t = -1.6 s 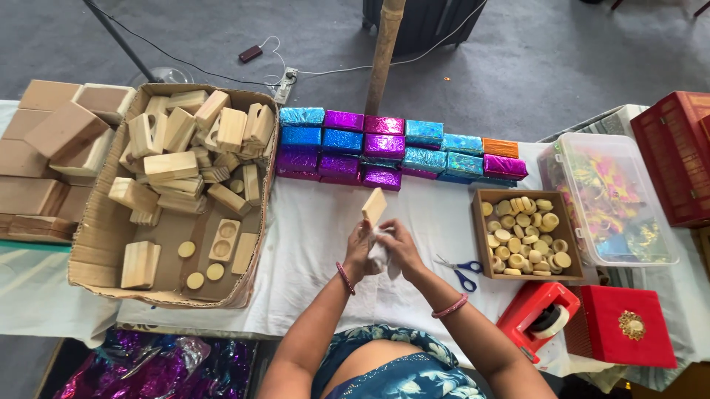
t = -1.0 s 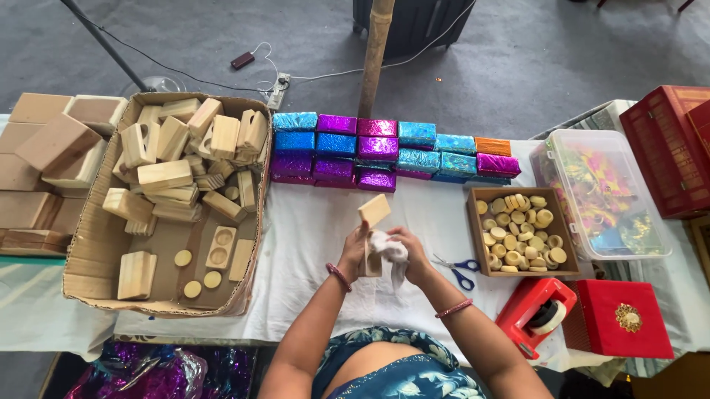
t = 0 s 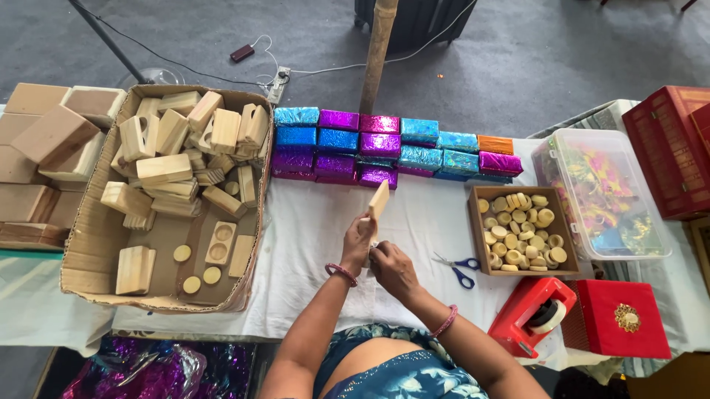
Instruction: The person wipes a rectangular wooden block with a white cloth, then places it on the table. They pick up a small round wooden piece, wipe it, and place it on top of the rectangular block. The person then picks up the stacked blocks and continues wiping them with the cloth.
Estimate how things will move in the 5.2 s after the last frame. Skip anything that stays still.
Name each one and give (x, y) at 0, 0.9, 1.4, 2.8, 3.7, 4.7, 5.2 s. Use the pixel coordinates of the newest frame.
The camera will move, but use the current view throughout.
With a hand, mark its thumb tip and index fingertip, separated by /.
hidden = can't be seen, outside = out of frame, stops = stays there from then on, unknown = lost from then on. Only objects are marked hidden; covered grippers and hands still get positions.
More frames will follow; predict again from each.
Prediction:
rectangular wooden block with swivel lid: (376, 215) (379, 221) (376, 221) (389, 233) (394, 245) (394, 244) (390, 241)
white wiping cloth: (375, 250) (380, 252) (388, 254) (408, 221) (415, 217) (411, 215) (406, 213)
left hand: (371, 221)/(372, 214) (375, 223)/(376, 219) (373, 221)/(374, 218) (389, 236)/(387, 214) (395, 244)/(396, 233) (393, 246)/(395, 231) (389, 245)/(392, 228)
right hand: (374, 263)/(372, 255) (388, 247)/(384, 245) (388, 257)/(378, 253) (408, 232)/(407, 216) (419, 229)/(417, 210) (409, 231)/(405, 212) (401, 233)/(399, 213)

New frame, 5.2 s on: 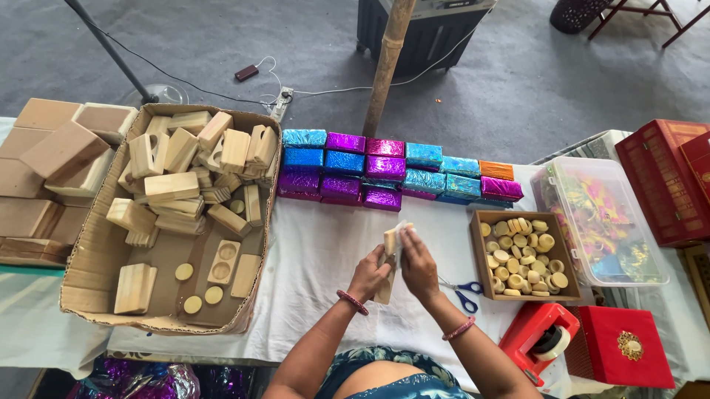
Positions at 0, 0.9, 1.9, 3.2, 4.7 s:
rectangular wooden block with swivel lid: (388, 262) (385, 262) (386, 271) (381, 246) (384, 262)
white wiping cloth: (405, 234) (400, 226) (404, 232) (389, 284) (415, 244)
left hand: (387, 265)/(391, 248) (386, 264)/(387, 246) (385, 272)/(387, 253) (384, 252)/(378, 241) (383, 252)/(382, 238)
right hand: (400, 254)/(398, 234) (402, 243)/(406, 220) (400, 253)/(400, 232) (383, 277)/(378, 271) (408, 238)/(410, 233)

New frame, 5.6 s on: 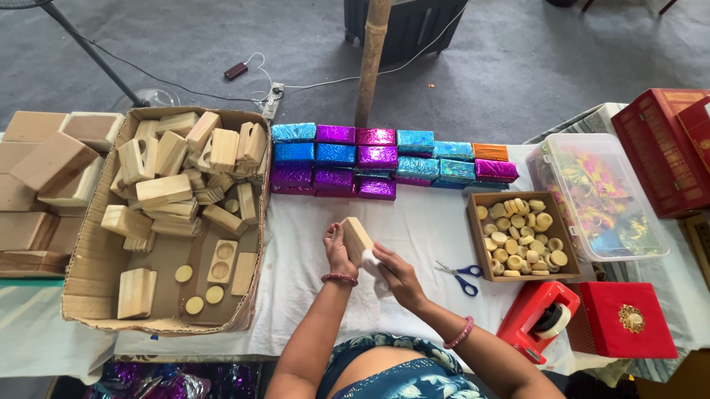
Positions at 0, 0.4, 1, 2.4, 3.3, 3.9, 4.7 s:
rectangular wooden block with swivel lid: (356, 239) (385, 255) (360, 236) (389, 251) (393, 252) (390, 252) (373, 240)
white wiping cloth: (373, 266) (388, 224) (363, 258) (388, 234) (397, 208) (398, 214) (378, 227)
left hand: (338, 223)/(337, 222) (380, 233)/(384, 227) (345, 223)/(351, 219) (403, 258)/(387, 240) (391, 230)/(385, 220) (385, 233)/(376, 226) (367, 229)/(379, 220)
right hand: (381, 268)/(374, 248) (393, 221)/(394, 203) (366, 274)/(358, 264) (389, 224)/(380, 236) (403, 205)/(399, 192) (399, 214)/(408, 199) (370, 244)/(368, 224)

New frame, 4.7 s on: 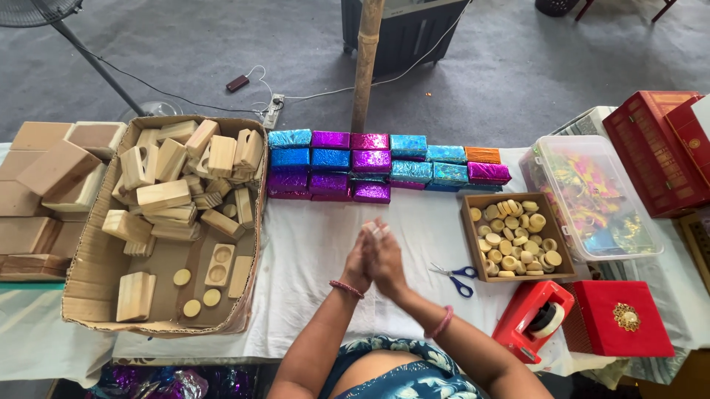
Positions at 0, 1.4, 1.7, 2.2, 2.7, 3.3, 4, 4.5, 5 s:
rectangular wooden block with swivel lid: (369, 244) (377, 235) (387, 256) (375, 237) (395, 231) stops
white wiping cloth: (374, 231) (366, 243) (413, 225) (499, 263) (468, 267) (427, 271) (413, 247) (415, 275) (420, 249)
left hand: (363, 234)/(375, 225) (362, 230)/(383, 231) (381, 244)/(388, 243) (362, 228)/(361, 227) (375, 241)/(368, 238) (403, 250)/(409, 249) (404, 249)/(399, 243) (406, 250)/(403, 237) (397, 238)/(404, 248)
right hand: (366, 247)/(364, 228) (354, 262)/(361, 235) (404, 222)/(403, 219) (500, 241)/(505, 236) (499, 242)/(505, 232) (413, 256)/(412, 249) (412, 247)/(416, 240) (409, 254)/(407, 245) (420, 252)/(409, 244)

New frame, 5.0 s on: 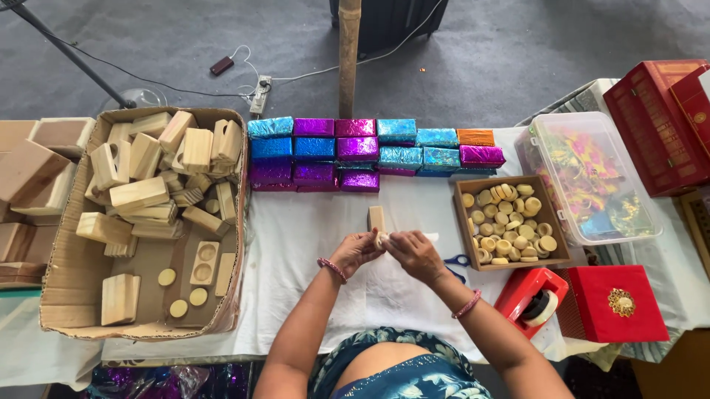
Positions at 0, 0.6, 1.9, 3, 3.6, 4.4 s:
rectangular wooden block with swivel lid: (376, 222) (376, 222) (376, 222) (376, 222) (377, 225) (374, 239)
white wiping cloth: (397, 243) (391, 254) (393, 252) (385, 250) (404, 240) hidden
small round wooden piece: (380, 241) (385, 239) (385, 238) (378, 236) (391, 242) (406, 249)
left hand: (376, 231)/(384, 240) (385, 239)/(383, 230) (384, 239)/(383, 229) (378, 242)/(364, 210) (391, 245)/(386, 224) (379, 264)/(357, 234)
right hand: (398, 246)/(386, 238) (387, 246)/(386, 241) (399, 231)/(392, 231) (384, 242)/(382, 230) (404, 233)/(408, 221) (391, 265)/(375, 253)

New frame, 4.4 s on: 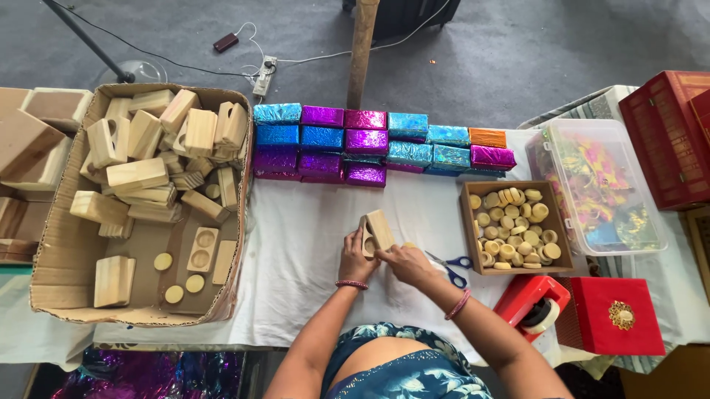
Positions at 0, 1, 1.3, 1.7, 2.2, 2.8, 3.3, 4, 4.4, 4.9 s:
rectangular wooden block with swivel lid: (376, 234) (370, 214) (368, 217) (372, 219) stops
white wiping cloth: hidden hidden hidden (396, 226) (404, 239) (400, 262) (394, 249) (399, 249) (404, 262) (395, 246)
small round wooden piece: (408, 246) (408, 246) (389, 197) (385, 208) (381, 220) (377, 234) (386, 232) (391, 242) (400, 242) (388, 242)
left hand: (379, 259)/(359, 227) (381, 252)/(373, 224) (383, 255)/(371, 224) (384, 257)/(373, 226) (385, 262)/(374, 227) (377, 233)/(375, 237) (380, 231)/(377, 235) (388, 243)/(393, 238) (401, 248)/(398, 234) (390, 242)/(394, 235)
right hand: (392, 261)/(376, 249) (377, 227)/(369, 215) (382, 213)/(380, 210) (396, 212)/(384, 196) (410, 224)/(405, 201) (392, 250)/(382, 239) (392, 239)/(398, 232) (401, 250)/(401, 239) (407, 251)/(407, 245) (398, 254)/(399, 238)

